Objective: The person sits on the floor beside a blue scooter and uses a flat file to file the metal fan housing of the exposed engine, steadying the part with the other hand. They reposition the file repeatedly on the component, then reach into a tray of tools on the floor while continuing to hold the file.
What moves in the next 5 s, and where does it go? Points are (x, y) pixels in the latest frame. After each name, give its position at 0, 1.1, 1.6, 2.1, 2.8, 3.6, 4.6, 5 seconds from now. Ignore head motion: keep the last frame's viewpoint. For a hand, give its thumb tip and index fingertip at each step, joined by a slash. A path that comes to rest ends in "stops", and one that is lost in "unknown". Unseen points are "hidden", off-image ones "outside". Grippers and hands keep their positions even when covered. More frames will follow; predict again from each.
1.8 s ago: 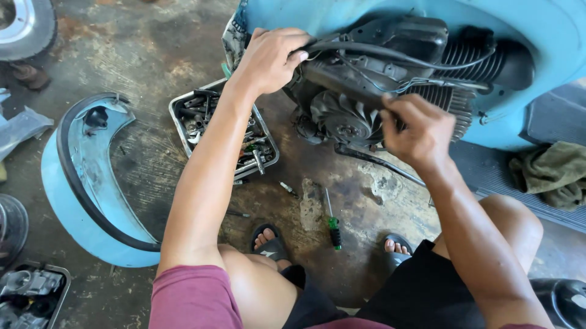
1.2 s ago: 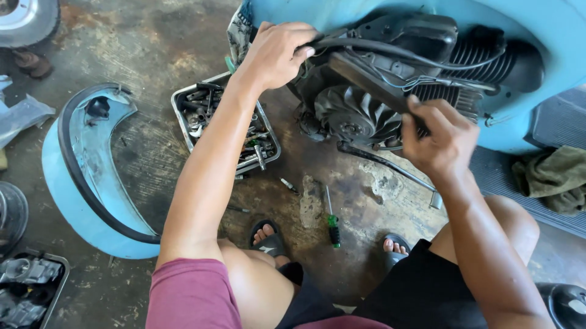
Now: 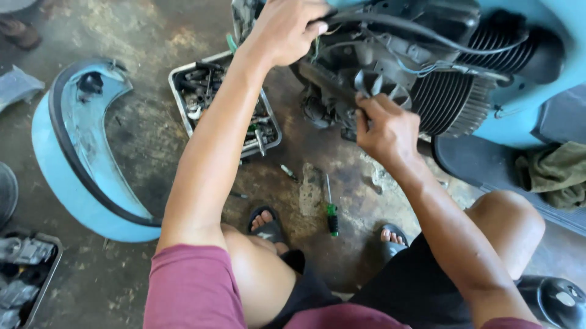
long flat dark file: (335, 89) (325, 111) (338, 124) (344, 175) (339, 179) (337, 179) (326, 135) (333, 147)
left hand: (321, 27)/(322, 19) (320, 28)/(324, 16) (319, 23)/(316, 22) (283, 65)/(284, 63) (295, 137)/(308, 116) (291, 135)/(308, 117) (278, 131)/(297, 112) (265, 124)/(281, 105)
right hand: (363, 110)/(361, 99) (350, 127)/(345, 114) (355, 148)/(362, 137) (358, 195)/(364, 182) (349, 200)/(355, 188) (348, 198)/(353, 187) (334, 167)/(342, 153) (340, 172)/(345, 163)

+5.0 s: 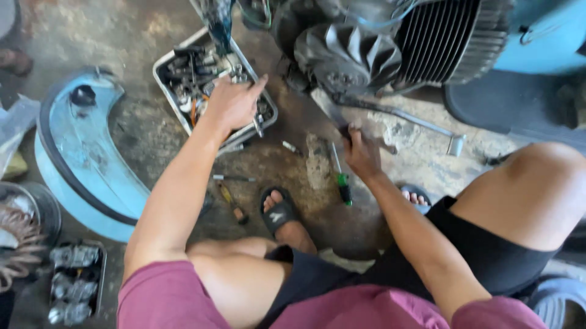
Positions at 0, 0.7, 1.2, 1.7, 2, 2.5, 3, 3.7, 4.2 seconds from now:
long flat dark file: (331, 113) (308, 122) (335, 129) (326, 117) (338, 117) (326, 115) (333, 147) (432, 110) (416, 107)
left hand: (251, 103)/(264, 79) (244, 113)/(244, 109) (239, 112)/(236, 112) (247, 119)/(243, 120) (248, 120)/(244, 120) (268, 125)/(258, 124) (272, 125)/(262, 123) (424, 163)/(397, 163) (450, 150)/(436, 160)
right hand: (342, 139)/(347, 128) (319, 140)/(328, 138) (340, 140)/(352, 145) (333, 129)/(341, 132) (344, 130)/(351, 133) (332, 134)/(339, 131) (339, 170)/(349, 156) (462, 133)/(458, 109) (452, 128)/(442, 116)

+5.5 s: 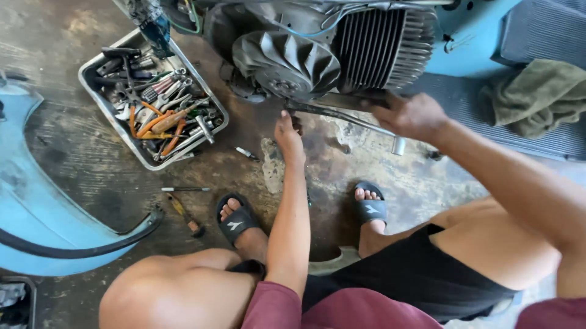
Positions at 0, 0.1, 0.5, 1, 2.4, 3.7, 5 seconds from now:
long flat dark file: (353, 101) (358, 101) (397, 98) (364, 101) (388, 127) (320, 129) (315, 114)
left hand: (283, 113)/(293, 120) (280, 113)/(293, 118) (277, 118)/(290, 121) (278, 120)/(291, 120) (252, 122)/(263, 123) (238, 123)/(249, 121) (237, 133)/(247, 128)
right hand: (374, 117)/(369, 111) (384, 116)/(381, 110) (432, 110)/(422, 101) (382, 116)/(375, 111) (415, 152)/(409, 137) (329, 150)/(328, 147) (331, 139)/(333, 113)

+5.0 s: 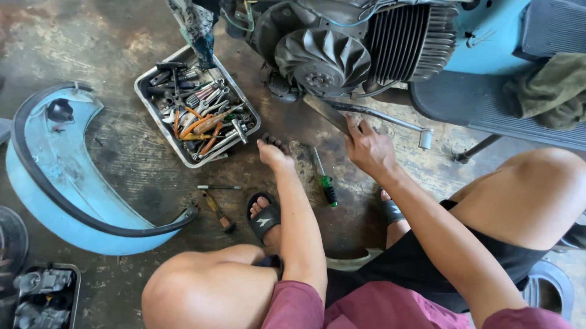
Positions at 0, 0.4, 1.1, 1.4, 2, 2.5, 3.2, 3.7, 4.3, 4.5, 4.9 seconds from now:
long flat dark file: (331, 115) (344, 134) (332, 135) (332, 135) (331, 133) (330, 133) (329, 130) (312, 134) (297, 116) (295, 114) (321, 143)
left hand: (257, 137)/(267, 133) (256, 138)/(266, 134) (256, 130)/(264, 128) (276, 108)/(263, 100) (285, 99)/(271, 87) (289, 104)/(279, 88) (276, 114)/(266, 96) (246, 126)/(248, 122) (234, 130)/(238, 127) stops
right hand: (347, 138)/(348, 114) (356, 153)/(357, 131) (346, 157)/(349, 135) (345, 157)/(348, 134) (344, 154)/(346, 133) (343, 152)/(344, 132) (341, 152)/(344, 131) (328, 158)/(332, 142) (310, 133)/(319, 132) (308, 133)/(317, 131) (331, 157)/(342, 156)

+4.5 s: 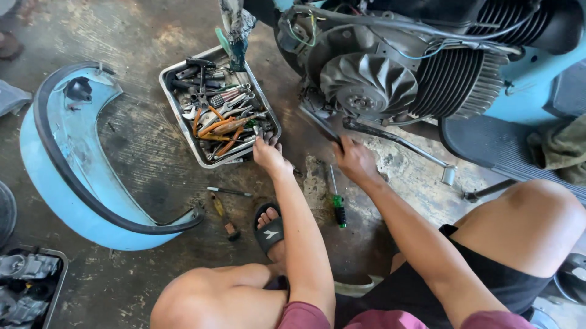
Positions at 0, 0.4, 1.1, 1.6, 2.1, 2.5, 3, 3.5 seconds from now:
long flat dark file: (322, 126) (341, 158) (326, 161) (328, 153) (334, 149) (338, 148) (355, 149) (366, 144)
left hand: (258, 134)/(262, 131) (258, 133)/(261, 130) (267, 104)/(260, 109) (276, 51)/(242, 54) (276, 111)/(266, 106) (276, 114)/(266, 109) (280, 115)/(267, 107) (300, 110)/(285, 96)
right hand: (332, 146)/(341, 146) (349, 174)/(359, 173) (336, 182)/(341, 172) (341, 177)/(341, 165) (346, 177)/(346, 159) (348, 177)/(348, 159) (365, 177)/(365, 158) (368, 173)/(370, 159)

